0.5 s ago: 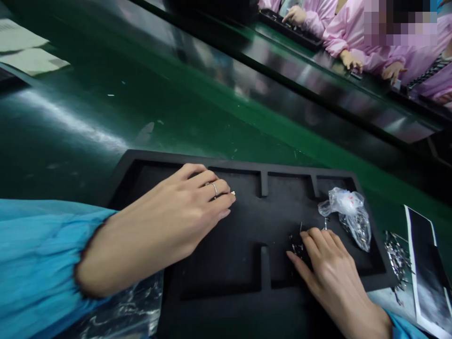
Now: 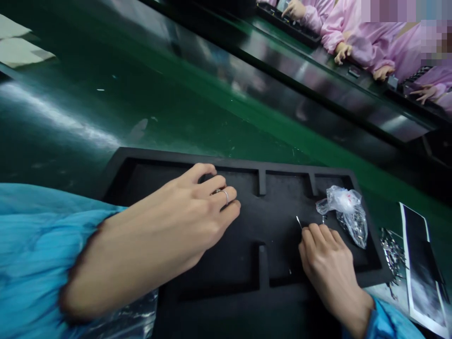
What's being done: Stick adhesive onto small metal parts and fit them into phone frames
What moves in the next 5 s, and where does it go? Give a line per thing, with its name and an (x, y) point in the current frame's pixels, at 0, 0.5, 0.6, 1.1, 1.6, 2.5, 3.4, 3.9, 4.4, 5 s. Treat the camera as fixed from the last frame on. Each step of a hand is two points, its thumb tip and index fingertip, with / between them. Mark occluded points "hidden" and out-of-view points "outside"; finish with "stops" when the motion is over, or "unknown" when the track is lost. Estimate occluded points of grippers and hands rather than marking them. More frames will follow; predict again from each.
bunch of small metal parts: (305, 231) (406, 260) (405, 267) (391, 257) stops
right hand: (307, 235)/(302, 246) (416, 274)/(413, 272) (414, 274)/(409, 280) (346, 234)/(332, 228) (339, 226)/(331, 233) (407, 281)/(398, 259) unknown

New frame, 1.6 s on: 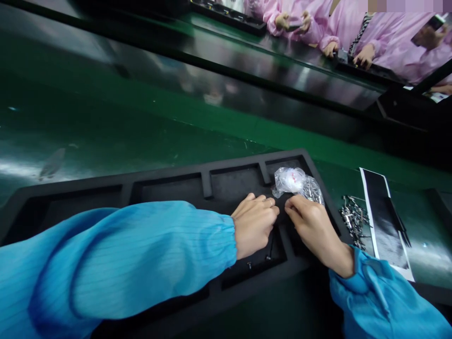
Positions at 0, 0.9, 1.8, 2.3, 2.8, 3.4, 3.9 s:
left hand: (269, 223)/(270, 228) (305, 237)/(323, 240) (245, 264)/(252, 266) (247, 246)/(260, 244) (246, 245)/(258, 244) (203, 224)/(213, 237) (340, 203)/(347, 211)
right hand: (295, 207)/(289, 216) (342, 245)/(333, 225) unknown

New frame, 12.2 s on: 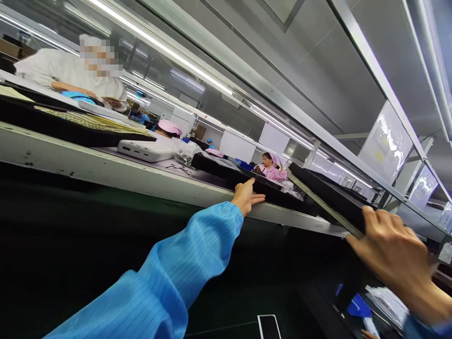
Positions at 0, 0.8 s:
black foam compartment tray: (251, 183) (232, 183)
large plastic bag of metal parts: (219, 161) (206, 163)
left hand: (256, 176)/(256, 180) (191, 251)/(196, 254)

